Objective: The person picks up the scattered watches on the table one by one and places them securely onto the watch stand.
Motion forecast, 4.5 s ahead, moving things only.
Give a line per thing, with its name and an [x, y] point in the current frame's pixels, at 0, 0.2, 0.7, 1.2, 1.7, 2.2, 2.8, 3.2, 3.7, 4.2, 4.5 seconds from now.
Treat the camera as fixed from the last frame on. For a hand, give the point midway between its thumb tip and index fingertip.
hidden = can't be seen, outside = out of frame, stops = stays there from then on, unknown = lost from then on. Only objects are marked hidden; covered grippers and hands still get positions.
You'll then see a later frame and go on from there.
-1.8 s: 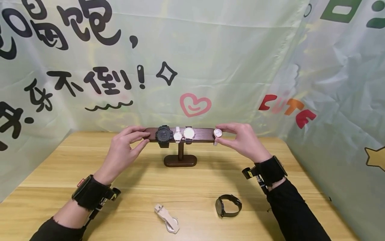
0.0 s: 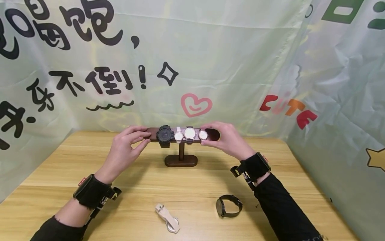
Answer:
left hand: [152, 138] [152, 138] [152, 138] [151, 139] [151, 138] [152, 138] [151, 138] [151, 140] [161, 152] [173, 167] [177, 172]
right hand: [204, 137] [203, 137] [203, 137] [201, 138] [202, 138] [210, 139] [224, 149] [227, 163] [229, 174] [226, 189] [225, 196]

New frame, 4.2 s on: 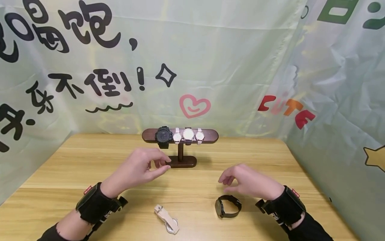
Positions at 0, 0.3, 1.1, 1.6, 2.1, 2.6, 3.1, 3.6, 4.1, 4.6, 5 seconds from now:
slim black watch: [227, 207] [227, 207] [223, 204] [216, 200] [211, 192] [207, 186] [205, 182] [200, 174] [196, 169] [188, 166] [182, 165]
left hand: [172, 167] [176, 173] [181, 181] [182, 182] [182, 182] [183, 182] [185, 180] [186, 174] [187, 171] [187, 169] [186, 167]
right hand: [225, 189] [224, 196] [221, 199] [217, 193] [213, 184] [211, 179] [210, 174] [206, 166] [203, 161] [194, 158] [188, 158]

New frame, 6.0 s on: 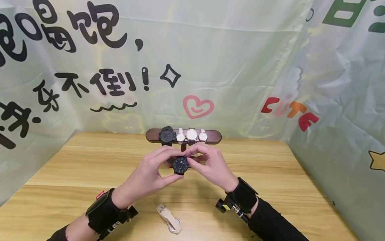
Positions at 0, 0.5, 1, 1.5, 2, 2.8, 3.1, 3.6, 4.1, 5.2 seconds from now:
slim black watch: [180, 165] [167, 158] [137, 145] [133, 135] [144, 134] [150, 134] [151, 134] stops
left hand: [186, 167] [173, 160] [142, 146] [139, 136] [148, 135] [155, 136] [157, 136] [158, 136] [158, 135] [157, 147]
right hand: [188, 159] [199, 149] [217, 136] stops

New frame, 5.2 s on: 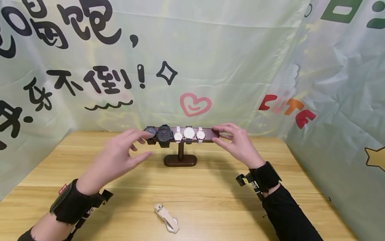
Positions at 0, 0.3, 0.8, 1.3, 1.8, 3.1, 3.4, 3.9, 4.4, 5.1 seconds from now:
cream watch with beige strap: [168, 219] [168, 219] [168, 219] [171, 221] [173, 221] [170, 191] [169, 182] [168, 172] [172, 172] [173, 171]
left hand: [154, 146] [172, 179] [176, 219] [173, 221] [175, 223] [173, 181] [170, 172] [168, 163] [171, 164] [173, 167]
right hand: [216, 135] [217, 135] [212, 150] [202, 174] [199, 176] [196, 175] [193, 172] [179, 173] [174, 173] [172, 173]

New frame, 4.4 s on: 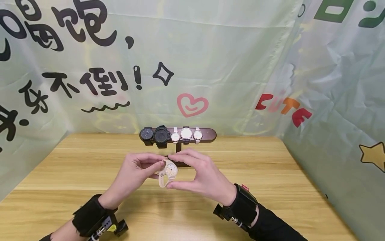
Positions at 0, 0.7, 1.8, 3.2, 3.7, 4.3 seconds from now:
cream watch with beige strap: [169, 172] [170, 171] [178, 159] [222, 125] [225, 126] [216, 133]
left hand: [168, 164] [171, 167] [162, 157] [142, 138] stops
right hand: [171, 174] [169, 174] [179, 160] [225, 126] [227, 126] [218, 133]

